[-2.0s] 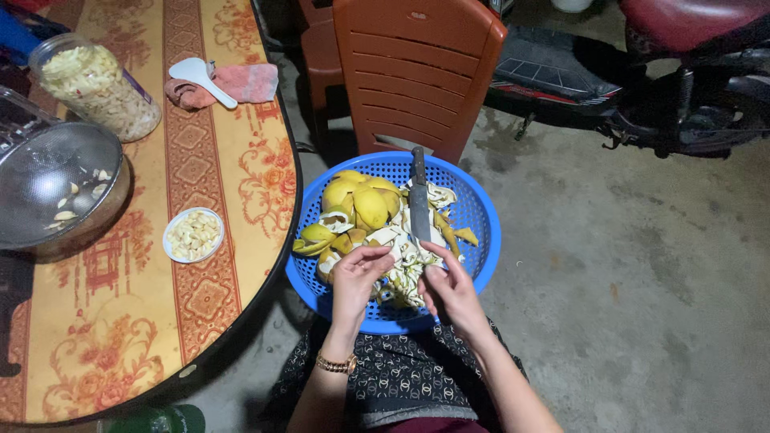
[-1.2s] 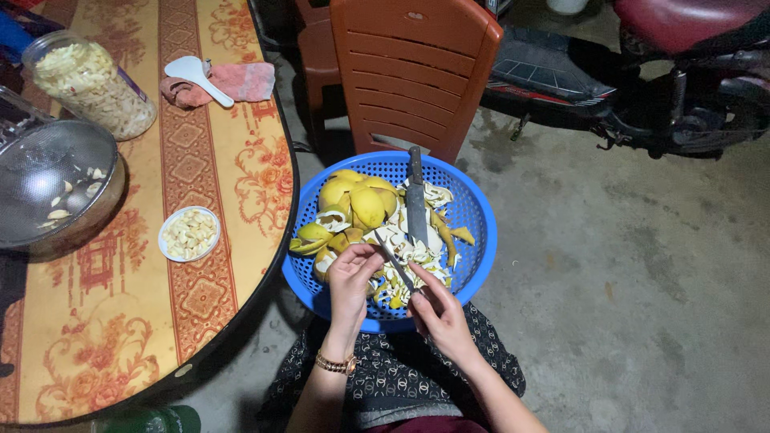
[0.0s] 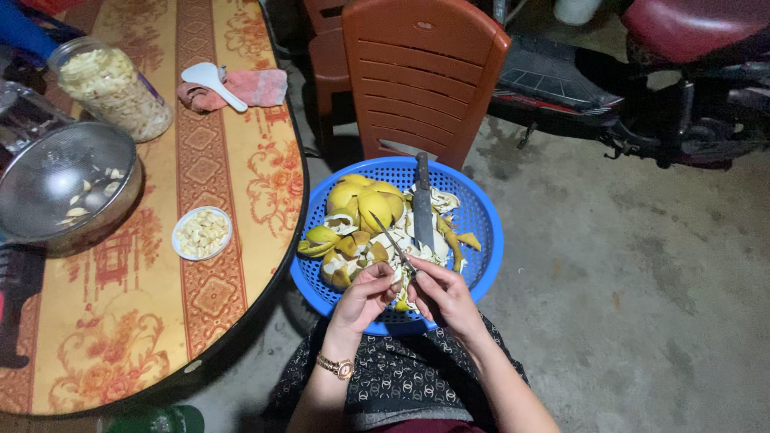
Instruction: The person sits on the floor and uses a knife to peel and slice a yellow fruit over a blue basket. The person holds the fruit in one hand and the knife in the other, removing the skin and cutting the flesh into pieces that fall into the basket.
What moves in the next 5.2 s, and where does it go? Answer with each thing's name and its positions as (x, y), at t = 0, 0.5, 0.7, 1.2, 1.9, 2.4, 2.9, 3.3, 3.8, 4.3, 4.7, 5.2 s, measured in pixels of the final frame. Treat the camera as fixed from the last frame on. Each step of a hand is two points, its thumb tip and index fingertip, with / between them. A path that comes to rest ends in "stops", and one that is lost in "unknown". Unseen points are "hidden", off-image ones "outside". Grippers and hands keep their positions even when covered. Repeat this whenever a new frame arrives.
small dark paring knife: (397, 249) (442, 234) (432, 244) (395, 262) (391, 252) (403, 260) (412, 261) (453, 244) (458, 262) (491, 264) (491, 273) (481, 275)
small sliver of fruit: (393, 274) (390, 287) (375, 262) (374, 256) (386, 265) (392, 271) (397, 274) hidden hidden hidden hidden hidden
left hand: (389, 277)/(389, 274) (385, 291)/(383, 289) (379, 267)/(379, 257) (378, 259)/(376, 252) (392, 266)/(392, 259) (394, 271)/(397, 266) (394, 275)/(398, 273) (384, 280)/(383, 275) (386, 265)/(391, 260) (394, 235)/(388, 226) (383, 231)/(378, 228) (401, 229)/(403, 226)
right hand: (420, 275)/(405, 257) (444, 250)/(442, 229) (437, 261)/(433, 239) (413, 290)/(408, 264) (409, 280)/(405, 252) (419, 286)/(411, 259) (425, 280)/(412, 264) (456, 258)/(453, 241) (464, 269)/(459, 253) (497, 282)/(492, 263) (497, 291)/(489, 278) (489, 295)/(480, 285)

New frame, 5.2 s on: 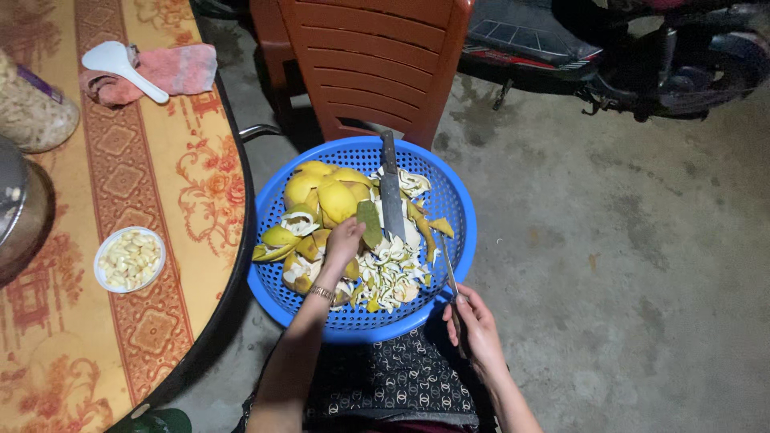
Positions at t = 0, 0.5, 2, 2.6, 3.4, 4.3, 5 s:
small dark paring knife: (450, 274) (409, 256) (376, 301) (375, 268) (372, 281) (371, 278) (398, 250)
white fruit wedge with green skin: (369, 224) (384, 271) (339, 283) (356, 289) (328, 277) (335, 279) (356, 300)
left hand: (366, 222)/(368, 218) (382, 284)/(384, 266) (353, 286)/(340, 265) (372, 293)/(364, 272) (351, 276)/(331, 258) (348, 279)/(340, 264) (349, 306)/(358, 286)
right hand: (459, 297)/(450, 284) (397, 270)/(402, 249) (402, 337)/(394, 311) (396, 297)/(393, 268) (395, 313)/(391, 277) (395, 308)/(392, 273) (405, 263)/(397, 243)

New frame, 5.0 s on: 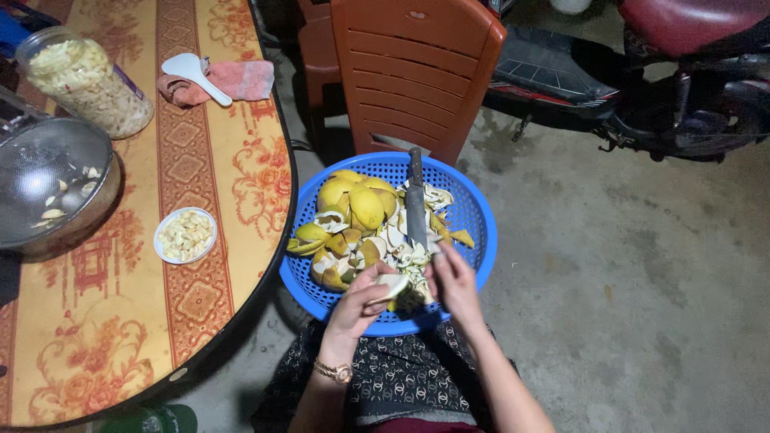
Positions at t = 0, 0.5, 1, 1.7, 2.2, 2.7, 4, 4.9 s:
small dark paring knife: (431, 247) (396, 262) (401, 269) (401, 251) (403, 242) (400, 252) (408, 247) (422, 235)
white fruit wedge with green skin: (391, 286) (360, 255) (369, 265) (382, 270) (370, 286) (364, 248) (391, 268) (368, 264)
left hand: (385, 289)/(393, 274) (380, 255)/(365, 239) (389, 265)/(376, 252) (389, 270)/(384, 259) (362, 283)/(376, 273) (380, 251)/(365, 230) (397, 269)/(396, 257) (367, 273)/(368, 253)
right hand: (437, 258)/(429, 241) (413, 290)/(414, 260) (420, 295)/(420, 266) (419, 276)/(412, 251) (424, 263)/(411, 249) (418, 277)/(415, 253) (424, 273)/(418, 247) (436, 248)/(429, 257)

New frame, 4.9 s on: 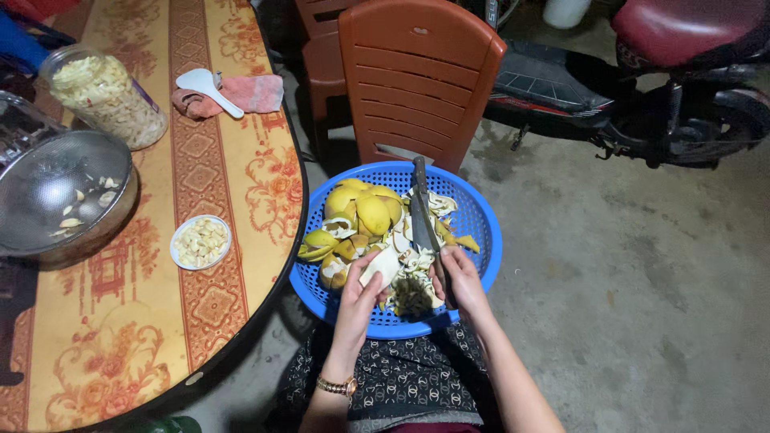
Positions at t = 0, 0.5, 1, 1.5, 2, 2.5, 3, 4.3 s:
small dark paring knife: (431, 238) (425, 239) (401, 276) (405, 257) (415, 249) (432, 242) (404, 259) (406, 246)
white fruit wedge with green skin: (380, 267) (375, 257) (370, 255) (390, 269) (404, 273) (401, 266) (379, 250) (398, 266)
left hand: (379, 275)/(379, 256) (381, 270)/(369, 246) (383, 265)/(367, 241) (404, 275)/(393, 252) (409, 278)/(407, 255) (406, 279)/(404, 252) (391, 259)/(376, 233) (404, 273)/(398, 250)
right hand: (444, 251)/(437, 259) (431, 267)/(431, 238) (430, 315)/(423, 287) (425, 287)/(426, 257) (436, 282)/(435, 255) (447, 263)/(443, 242) (426, 297)/(425, 268) (432, 278)/(429, 252)

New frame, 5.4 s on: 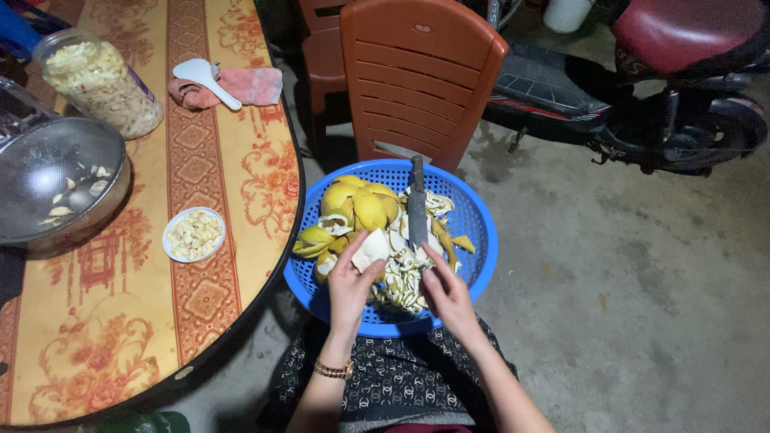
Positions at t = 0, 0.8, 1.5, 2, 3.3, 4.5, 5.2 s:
small dark paring knife: (419, 250) (394, 251) (407, 255) (414, 247) (410, 282) (399, 266) (424, 235)
white fruit wedge with green skin: (371, 250) (381, 260) (395, 267) (397, 266) (380, 252) (373, 263) (380, 276)
left hand: (382, 261)/(367, 232) (395, 269)/(380, 242) (401, 277)/(394, 252) (398, 275)/(399, 254) (388, 264)/(373, 238) (376, 270)/(375, 252) (379, 278)/(382, 258)
right hand: (424, 274)/(424, 245) (414, 280)/(414, 252) (429, 288)/(429, 259) (432, 268)/(423, 252) (433, 317)/(433, 292) (418, 290)/(416, 260) (437, 255)/(430, 242)

